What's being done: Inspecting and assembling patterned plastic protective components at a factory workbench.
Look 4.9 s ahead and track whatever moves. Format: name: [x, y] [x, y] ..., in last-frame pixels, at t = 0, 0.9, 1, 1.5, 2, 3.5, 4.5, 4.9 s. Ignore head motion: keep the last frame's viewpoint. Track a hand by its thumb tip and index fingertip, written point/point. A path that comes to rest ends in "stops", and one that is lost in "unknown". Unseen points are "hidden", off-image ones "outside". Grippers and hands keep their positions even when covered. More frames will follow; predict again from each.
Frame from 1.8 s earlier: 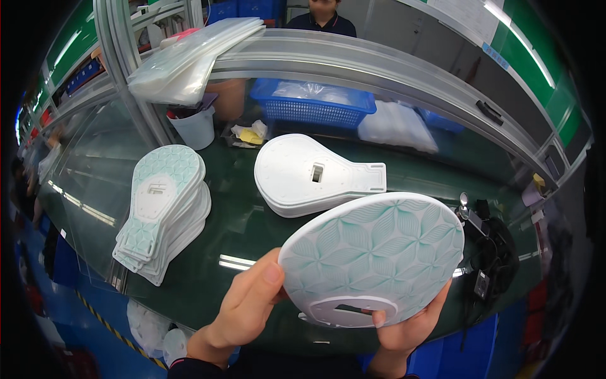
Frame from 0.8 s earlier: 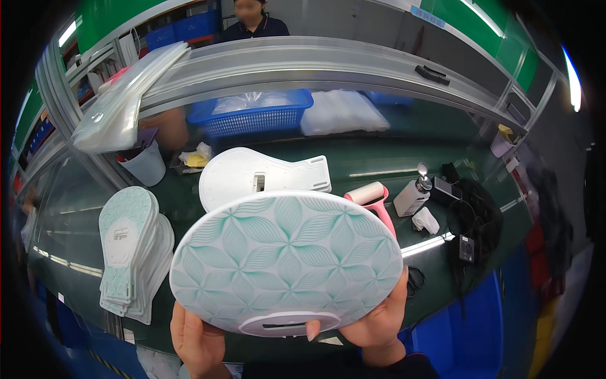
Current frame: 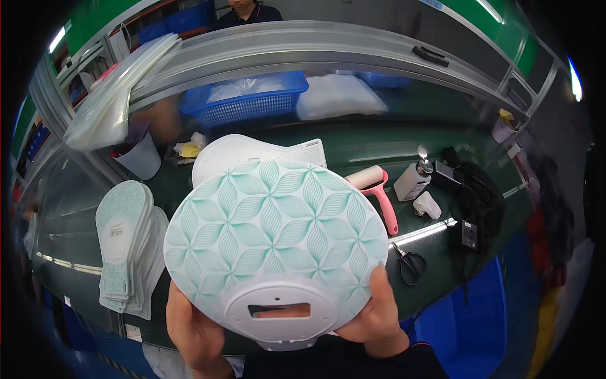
white pad with teal leaf pattern: [276, 258] [278, 267] [277, 267] [296, 263] [294, 268] [288, 308] [271, 342] [267, 336]
left hand: [169, 292]/[183, 253] [221, 324]/[204, 282] [224, 324]/[207, 280] [261, 326]/[257, 301] [257, 338]/[243, 299] [236, 344]/[214, 309] [262, 341]/[246, 313] [273, 352]/[254, 307]
right hand: [375, 276]/[320, 236] [422, 265]/[326, 260] [438, 259]/[340, 257] [424, 242]/[391, 207] [420, 243]/[386, 206] [371, 305]/[370, 261] [288, 339]/[283, 295] [289, 334]/[285, 314]

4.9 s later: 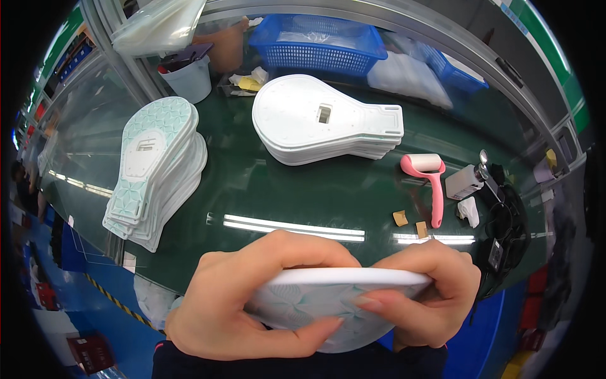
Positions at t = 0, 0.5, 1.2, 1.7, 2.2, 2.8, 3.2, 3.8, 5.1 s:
white pad with teal leaf pattern: [336, 305] [329, 296] [345, 281] [325, 261] [346, 284] [361, 298] [362, 293] [345, 314] [333, 314]
left hand: [329, 326]/[335, 263] [336, 308]/[336, 269] [351, 318]/[313, 259] [352, 330]/[318, 271] [353, 321]/[316, 253] [348, 333]/[331, 267] [356, 330]/[335, 265] [318, 327]/[309, 283] [306, 330]/[296, 287]
right hand: [364, 304]/[369, 278] [361, 296]/[372, 273] [378, 301]/[395, 266] [376, 313]/[405, 276] [361, 316]/[393, 284] [381, 320]/[395, 300] [377, 317]/[395, 288] [385, 298]/[390, 265] [371, 324]/[370, 276]

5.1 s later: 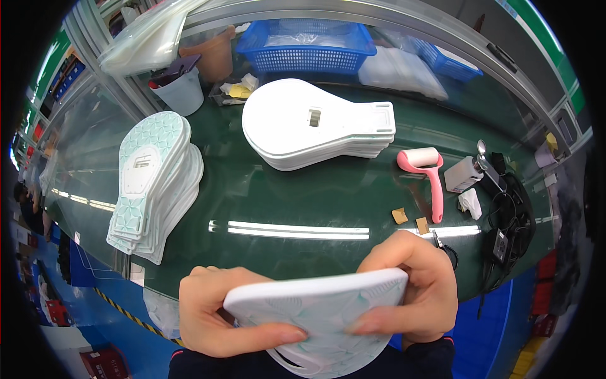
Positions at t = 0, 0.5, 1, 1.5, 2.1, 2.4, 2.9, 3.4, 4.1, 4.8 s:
white pad with teal leaf pattern: [320, 322] [309, 286] [327, 284] [335, 289] [333, 292] [336, 297] [335, 298] [337, 299] [336, 305] [337, 311]
left hand: [296, 336]/[285, 296] [315, 323]/[260, 303] [334, 330]/[308, 309] [340, 332]/[311, 299] [336, 339]/[309, 304] [333, 333]/[305, 298] [315, 335]/[310, 305] [330, 341]/[311, 304] [318, 342]/[306, 314] [321, 334]/[309, 310]
right hand: [358, 332]/[354, 285] [356, 315]/[378, 276] [370, 315]/[391, 285] [340, 330]/[373, 297] [340, 330]/[373, 300] [352, 322]/[383, 295] [345, 326]/[373, 299] [352, 324]/[382, 299] [345, 333]/[369, 305] [344, 329]/[365, 306]

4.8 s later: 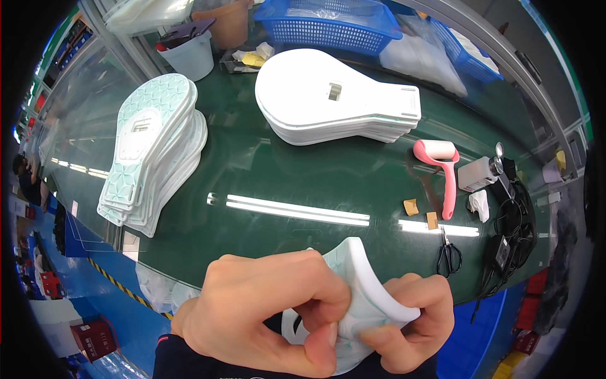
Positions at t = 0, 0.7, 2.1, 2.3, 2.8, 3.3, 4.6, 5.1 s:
white pad with teal leaf pattern: [358, 308] [359, 308] [361, 306] [356, 307] [360, 304] [358, 303] [356, 295] [364, 285]
left hand: [337, 333]/[329, 307] [347, 336]/[331, 308] [322, 330]/[330, 308] [341, 348]/[338, 314] [344, 344]/[337, 307] [343, 343]/[336, 305] [349, 349]/[331, 319] [367, 348]/[340, 308]
right hand: [362, 329]/[388, 305] [367, 326]/[398, 297] [377, 322]/[401, 294] [370, 334]/[395, 304] [364, 332]/[393, 304] [364, 331]/[393, 299] [371, 335]/[398, 304] [382, 327]/[409, 302]

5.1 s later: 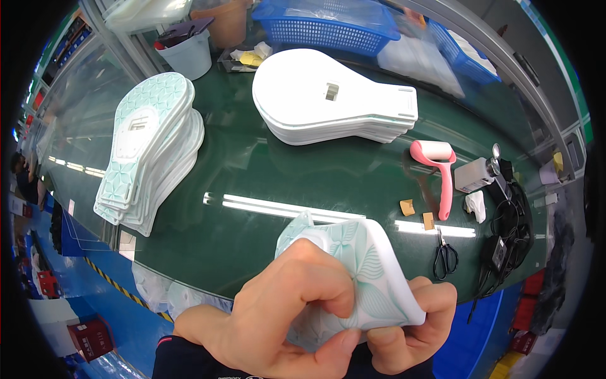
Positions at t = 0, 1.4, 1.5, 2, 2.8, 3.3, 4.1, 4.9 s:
white pad with teal leaf pattern: [360, 284] [361, 287] [363, 284] [345, 254] [352, 287] [353, 299] [348, 280] [345, 282]
left hand: [362, 348]/[335, 308] [359, 337]/[336, 297] [356, 335]/[337, 292] [360, 315]/[367, 245] [372, 330]/[380, 290] [366, 331]/[361, 289] [338, 325]/[364, 274] [327, 322]/[361, 272]
right hand: [378, 327]/[404, 302] [375, 326]/[402, 298] [384, 323]/[403, 291] [377, 337]/[413, 280] [416, 344]/[417, 298] [383, 350]/[401, 308] [375, 335]/[406, 305] [337, 345]/[381, 304]

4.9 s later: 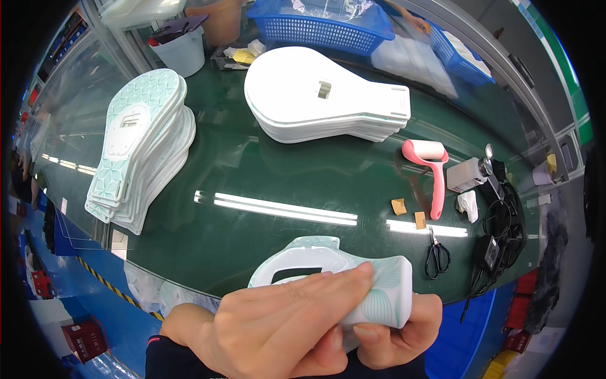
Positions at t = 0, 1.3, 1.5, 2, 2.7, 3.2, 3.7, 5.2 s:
white pad with teal leaf pattern: [336, 280] [338, 277] [345, 277] [343, 279] [327, 291] [332, 338] [326, 336] [230, 226]
left hand: [319, 321]/[353, 270] [326, 321]/[363, 263] [314, 319]/[361, 260] [315, 321]/[362, 261] [289, 277]/[268, 188] [274, 346]/[271, 319] [272, 351]/[270, 325] [214, 203]/[206, 184]
right hand: [330, 343]/[373, 302] [354, 318]/[371, 293] [360, 320]/[379, 295] [358, 318]/[372, 295] [385, 308]/[395, 272] [379, 320]/[377, 283] [374, 326]/[372, 286] [375, 217]/[363, 197]

